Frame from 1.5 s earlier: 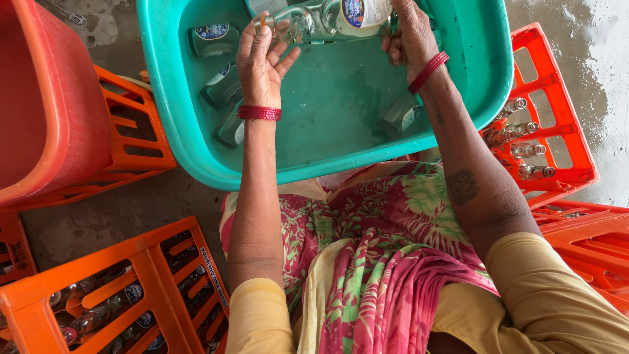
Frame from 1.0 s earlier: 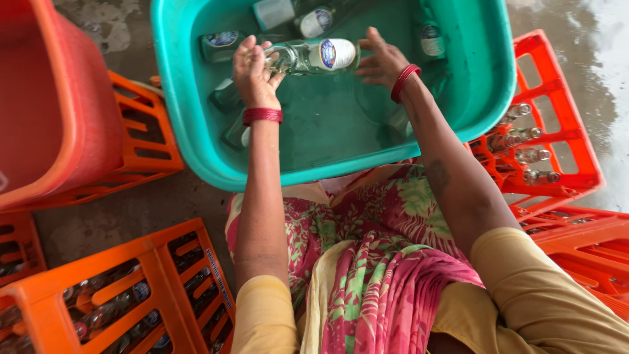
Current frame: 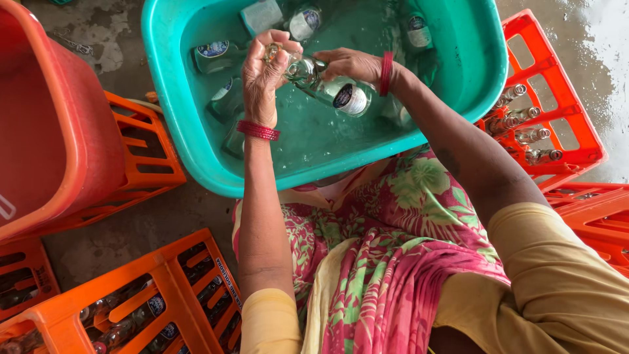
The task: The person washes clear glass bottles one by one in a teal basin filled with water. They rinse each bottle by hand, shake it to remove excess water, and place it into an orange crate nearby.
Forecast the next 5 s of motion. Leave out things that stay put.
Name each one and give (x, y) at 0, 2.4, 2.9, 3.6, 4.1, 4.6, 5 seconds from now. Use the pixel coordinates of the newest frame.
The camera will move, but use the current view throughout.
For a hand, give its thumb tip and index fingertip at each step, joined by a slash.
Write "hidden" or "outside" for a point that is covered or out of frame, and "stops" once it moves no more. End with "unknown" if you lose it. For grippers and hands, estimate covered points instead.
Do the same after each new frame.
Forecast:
clear glass bottle with blue and white label: (324, 84) hidden outside hidden hidden hidden hidden
clear glass bottle with blue and white label: (400, 109) (400, 109) (400, 109) (400, 109) (400, 109) (373, 111) (351, 113)

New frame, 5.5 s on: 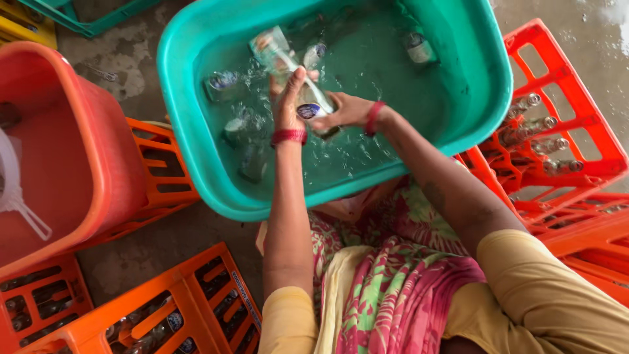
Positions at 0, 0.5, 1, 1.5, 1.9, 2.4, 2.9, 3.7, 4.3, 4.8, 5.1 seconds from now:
clear glass bottle with blue and white label: (300, 88) (302, 83) (305, 98) (312, 112) (302, 110) (303, 99) (313, 84) (337, 45) (360, 27) (359, 25) (345, 28)
left hand: (295, 66)/(291, 60) (291, 73)/(286, 57) (274, 60)/(283, 59) (281, 76)/(280, 77) (275, 76)/(278, 74) (276, 76)/(273, 72) (292, 79)/(283, 60) (284, 64)/(281, 49) (294, 64)/(306, 54) (295, 63)/(310, 56) (282, 61)/(301, 55)
right hand: (304, 130)/(305, 96) (317, 113)/(309, 70) (320, 115)/(312, 86) (316, 82)/(313, 72) (313, 143)/(304, 98) (367, 69)/(374, 70) (348, 81)/(343, 80) (400, 21)/(384, 7) outside outside (414, 16)/outside

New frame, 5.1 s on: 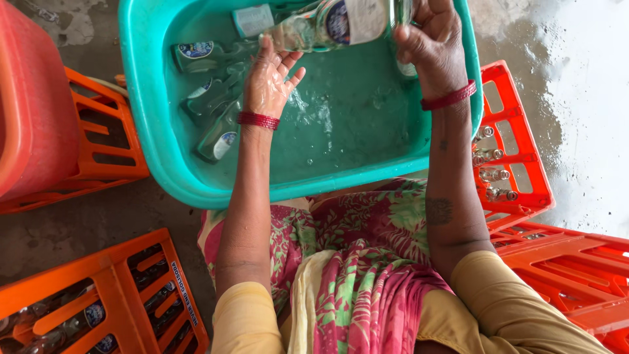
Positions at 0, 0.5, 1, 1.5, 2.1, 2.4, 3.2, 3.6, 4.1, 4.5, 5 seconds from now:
clear glass bottle with blue and white label: (339, 24) (357, 29) (361, 29) (364, 30) (368, 33) (346, 59) (328, 47) (339, 42) (345, 40) (351, 39) (323, 40)
left hand: (266, 43)/(287, 43) (292, 49)/(300, 47) (294, 48)/(308, 49) (296, 48)/(317, 48) (291, 44)/(310, 33) (325, 48)/(315, 17) (264, 36)/(269, 40) (268, 44)/(282, 39) (274, 44)/(286, 41) (301, 48)/(298, 29) (260, 38)/(260, 31)
right hand: (410, 29)/(413, 6) (426, 14)/outside (435, 10)/(429, 12) (431, 12)/(439, 18) (443, 21)/(447, 7) (385, 44)/(371, 50) (376, 51)/(377, 20) (399, 28)/outside (411, 23)/outside (424, 18)/(408, 19) (380, 48)/(373, 19)

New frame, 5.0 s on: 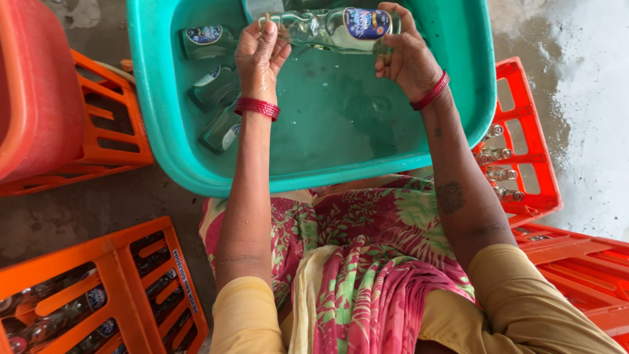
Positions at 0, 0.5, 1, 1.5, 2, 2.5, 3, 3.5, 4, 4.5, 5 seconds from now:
clear glass bottle with blue and white label: (332, 29) (339, 22) (345, 23) (362, 31) (335, 32) (341, 30) (345, 37) (310, 110) (314, 116) stops
left hand: (268, 24)/(268, 18) (270, 24)/(276, 19) (280, 28)/(287, 26) (316, 32)/(311, 15) (278, 26)/(275, 25) (272, 31)/(282, 32) (276, 31)/(283, 46) (266, 104)/(273, 105) (268, 108)/(278, 100) (265, 111)/(275, 102) (264, 112)/(276, 103)
right hand: (391, 39)/(385, 9) (417, 12)/outside (429, 6)/outside (431, 11)/(395, 22) (394, 29)/(384, 8) (406, 17)/outside (418, 12)/(409, 4) (342, 119)/(341, 85) (353, 134)/(345, 104) stops

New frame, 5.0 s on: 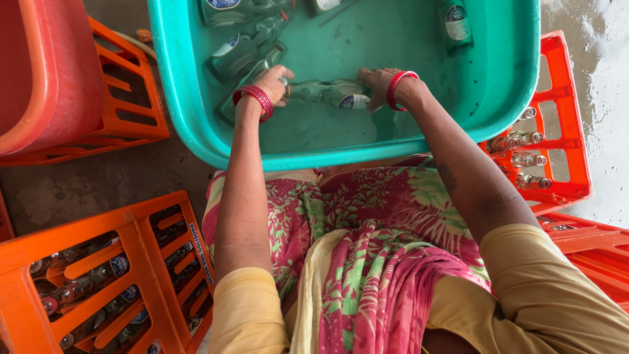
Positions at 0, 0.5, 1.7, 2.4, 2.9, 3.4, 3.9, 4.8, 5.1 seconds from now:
clear glass bottle with blue and white label: (329, 93) (329, 95) (327, 56) (338, 8) outside outside outside (380, 10) (355, 3)
left hand: (279, 86)/(292, 76) (275, 92)/(292, 81) (273, 40)/(280, 27) outside (323, 5)/outside (310, 3)/outside outside (354, 7)/outside outside
right hand: (371, 113)/(365, 83) (371, 117)/(364, 86) (367, 78)/(366, 33) (403, 7)/outside outside outside outside outside outside

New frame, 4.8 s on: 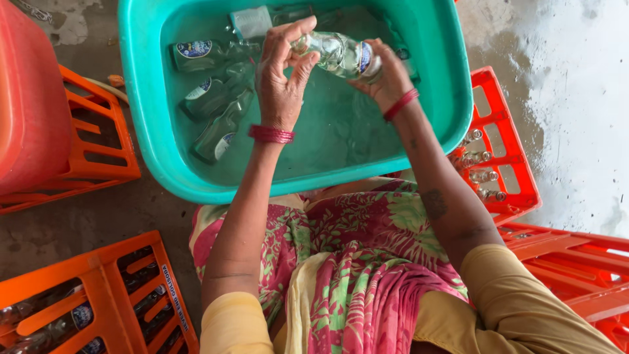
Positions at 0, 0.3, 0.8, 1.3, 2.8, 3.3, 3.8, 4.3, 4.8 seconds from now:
clear glass bottle with blue and white label: (336, 55) (315, 50) (325, 42) (337, 40) (352, 38) (350, 40) (329, 53) (313, 105) (310, 116)
left hand: (313, 54)/(304, 26) (270, 41)/(254, 24) (270, 50)/(259, 21) (283, 55)/(275, 27) (291, 61)/(274, 26) (291, 62)/(275, 29) (280, 67)/(271, 33) (276, 108)/(285, 82) (269, 114)/(275, 91)
right hand: (380, 38)/(365, 38) (383, 37)/(369, 23) (382, 31)/(377, 9) (393, 30)/(395, 1) (391, 39)/outside (383, 49)/outside (375, 52)/(380, 22) (336, 123)/(328, 88) (340, 135)/(330, 101)

